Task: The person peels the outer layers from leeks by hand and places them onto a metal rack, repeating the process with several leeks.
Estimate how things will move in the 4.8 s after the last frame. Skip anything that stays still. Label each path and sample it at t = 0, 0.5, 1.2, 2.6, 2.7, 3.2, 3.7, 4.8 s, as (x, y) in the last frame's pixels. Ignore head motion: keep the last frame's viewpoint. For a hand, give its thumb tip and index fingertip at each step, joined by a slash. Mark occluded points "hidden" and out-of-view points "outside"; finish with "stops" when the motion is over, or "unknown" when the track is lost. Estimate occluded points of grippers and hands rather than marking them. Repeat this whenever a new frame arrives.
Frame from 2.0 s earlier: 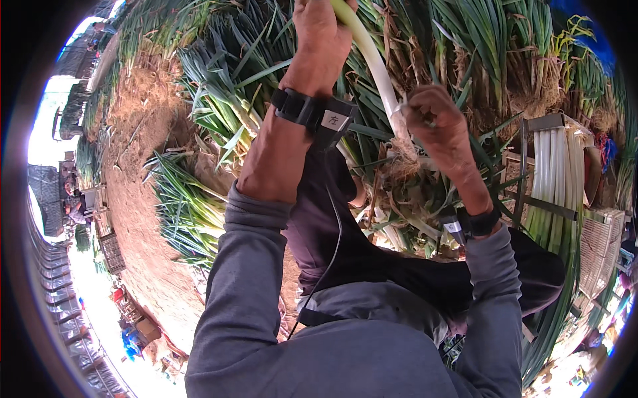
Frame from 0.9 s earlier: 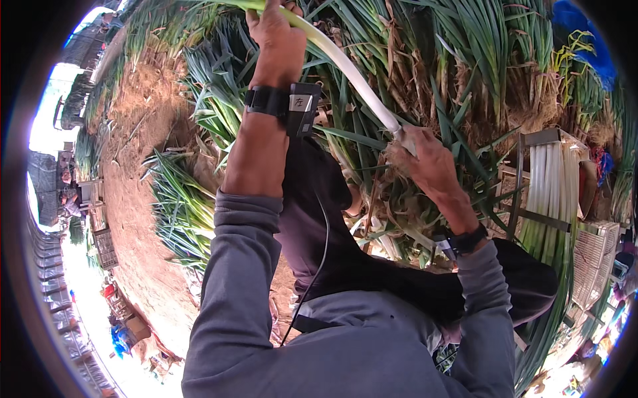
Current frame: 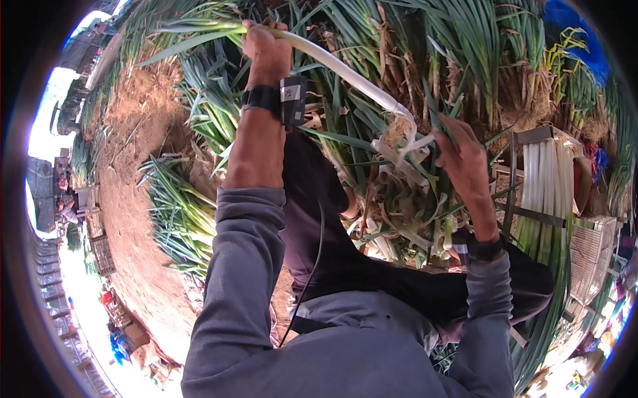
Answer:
long leek with white stalk: (298, 42) (303, 33) (320, 54) (397, 25) (406, 24) hidden (576, 249) (564, 222)
left hand: (245, 22)/(257, 22) (269, 21)/(279, 20) (277, 38)/(286, 33) (377, 6)/(385, 16) (365, 1)/(375, 11) (433, 43)/(440, 52) (480, 77)/(479, 84) (439, 55)/(443, 62)
right hand: (435, 139)/(440, 122) (398, 119)/(397, 101) (422, 191)/(426, 191) (470, 47)/(454, 42) (489, 53)/(477, 50) unknown

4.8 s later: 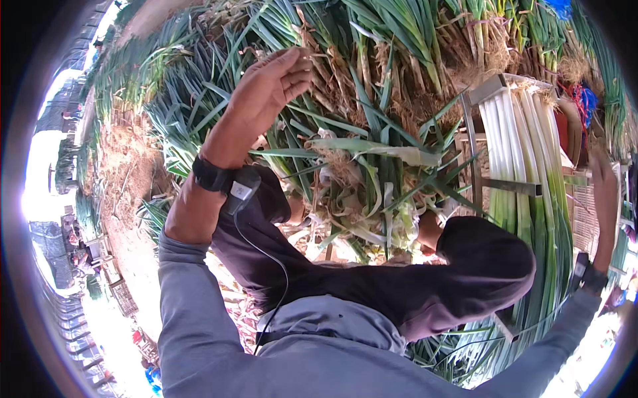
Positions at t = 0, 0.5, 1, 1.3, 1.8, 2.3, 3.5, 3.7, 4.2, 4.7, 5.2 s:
large bunch of leek leaves and peelings: (364, 179) (364, 179) (363, 181) (385, 184) (368, 186) (366, 173) (444, 127) (434, 115) hidden hidden hidden
handful of leek leaf scraps: hidden hidden hidden hidden hidden hidden hidden hidden (360, 172) (360, 172) (367, 182)
left hand: (303, 51)/(318, 54) (285, 125)/(289, 128) (316, 182)/(316, 185) (344, 210)/(336, 212) (344, 208)/(344, 208) (349, 195)/(355, 193) (396, 120)/(400, 108) (380, 95)/(387, 87) (168, 61)/(167, 56) (231, 59)/(243, 57) (221, 61)/(236, 55)
right hand: (597, 168)/(598, 156) (404, 146)/(407, 125) (401, 154)/(417, 133) (432, 167)/(454, 153) (405, 171)/(423, 158) (388, 200)/(383, 180) (465, 176)/(474, 165) (458, 153)/(466, 144) outside (386, 133)/(413, 112) (378, 201)/(369, 178)

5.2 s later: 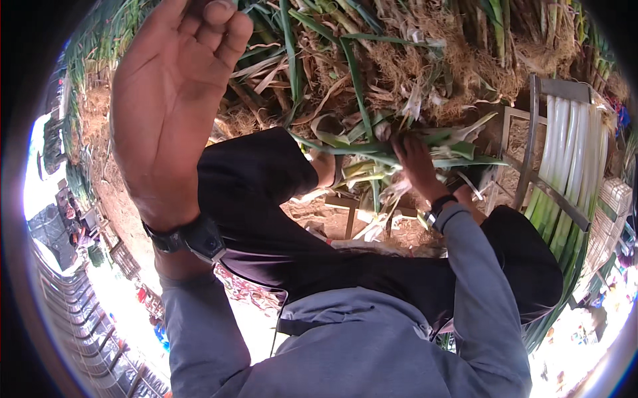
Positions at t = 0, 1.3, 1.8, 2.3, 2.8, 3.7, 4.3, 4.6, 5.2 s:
handful of leek leaf scraps: (409, 154) (393, 202) (410, 146) hidden hidden hidden hidden hidden hidden
small bunch of long green leaves: hidden hidden hidden hidden (275, 42) (372, 26) (369, 73) (374, 85) (394, 47)
left hand: outside (75, 83)/(99, 47) (80, 152)/(89, 113) (90, 139)/(104, 100) (96, 122)/(110, 85) (86, 134)/(101, 92) (112, 61)/(143, 22) (119, 50)/(151, 15) (114, 53)/(148, 16)
right hand: (403, 160)/(396, 134) (395, 210)/(402, 195) (455, 148)/(456, 134) outside (293, 58)/(305, 39) (400, 61)/(422, 43) (422, 99)/(423, 82) (411, 120)/(415, 104) (405, 77)/(411, 69)

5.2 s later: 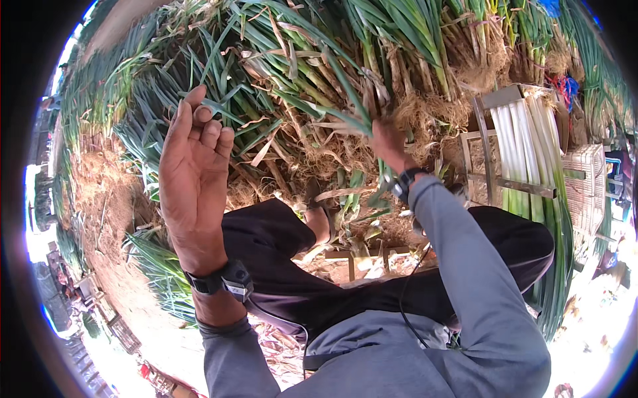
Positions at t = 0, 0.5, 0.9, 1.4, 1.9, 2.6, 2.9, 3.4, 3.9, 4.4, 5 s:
small bunch of long green leaves: (354, 114) (360, 194) (365, 208) hidden hidden hidden hidden hidden hidden hidden hidden
thick leek with bushy roots: hidden (294, 106) (294, 106) (294, 106) (306, 99) (271, 40) outside (354, 97) (300, 58) (238, 79) (142, 150)
left hand: (173, 118)/(196, 96) (176, 123)/(198, 102) (150, 154)/(166, 133) (141, 154)/(156, 131) (154, 139)/(174, 116) (180, 96)/(194, 82) (200, 82)/(215, 71) (221, 63)/(235, 56) (243, 41)/(273, 39) (257, 78)/(238, 50) (184, 87)/(204, 64)
right hand: (367, 138)/(371, 129) (384, 216)/(384, 213) (366, 228)/(375, 223) (293, 18)/(301, 12) (334, 125)/(340, 117) (338, 72)/(344, 72) (411, 100)/(403, 75) (368, 153)/(372, 144) (370, 194)/(367, 176) (359, 143)/(355, 119) (268, 79)/(269, 54)

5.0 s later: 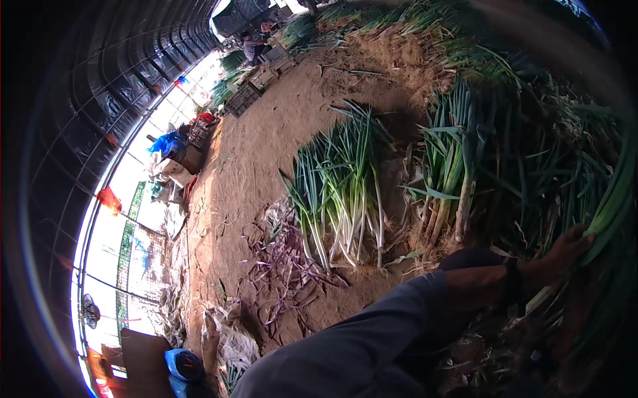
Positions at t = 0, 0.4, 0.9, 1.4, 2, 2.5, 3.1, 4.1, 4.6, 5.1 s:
thick leek with bushy roots: (590, 244) (589, 233) (605, 281) (608, 301) (612, 314) hidden (605, 271) (605, 269) hidden (603, 328)
left hand: (592, 233)/(595, 232) (597, 229)/(598, 225) (598, 236)/(595, 225) (603, 261)/(605, 245) (611, 266)/(615, 264) (615, 278)/(620, 274) (603, 242)/(603, 227) (608, 253)/(609, 245) (610, 253)/(615, 263) (608, 287)/(608, 292)
right hand: (582, 269)/(591, 259) (577, 285)/(585, 276) (508, 349)/(513, 348) (573, 295)/(585, 289) (583, 306)/(587, 297) (577, 319)/(582, 318) (544, 316)/(550, 308) (592, 281)/(594, 272) (590, 301)/(589, 293) (573, 317)/(564, 318)

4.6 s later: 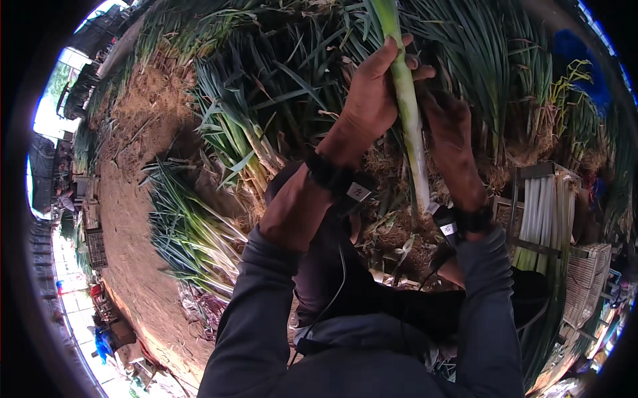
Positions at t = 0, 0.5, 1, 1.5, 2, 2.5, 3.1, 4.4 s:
thick leek with bushy roots: (400, 66) (425, 89) (408, 67) (434, 79) (438, 86) (396, 53) (339, 69) (314, 63)
left hand: (382, 41)/(411, 41) (424, 65)/(441, 69) (410, 38)/(425, 27) (441, 54)/(438, 47) (449, 53)/(441, 41) outside (304, 38)/(308, 45) (281, 41)/(290, 45)
right hand: (421, 97)/(414, 91) (427, 125)/(420, 135) (422, 208)/(428, 205) (433, 117)/(444, 104) (443, 141)/(450, 134) (432, 168)/(437, 157) (431, 222)/(440, 225) (414, 179)/(419, 183)

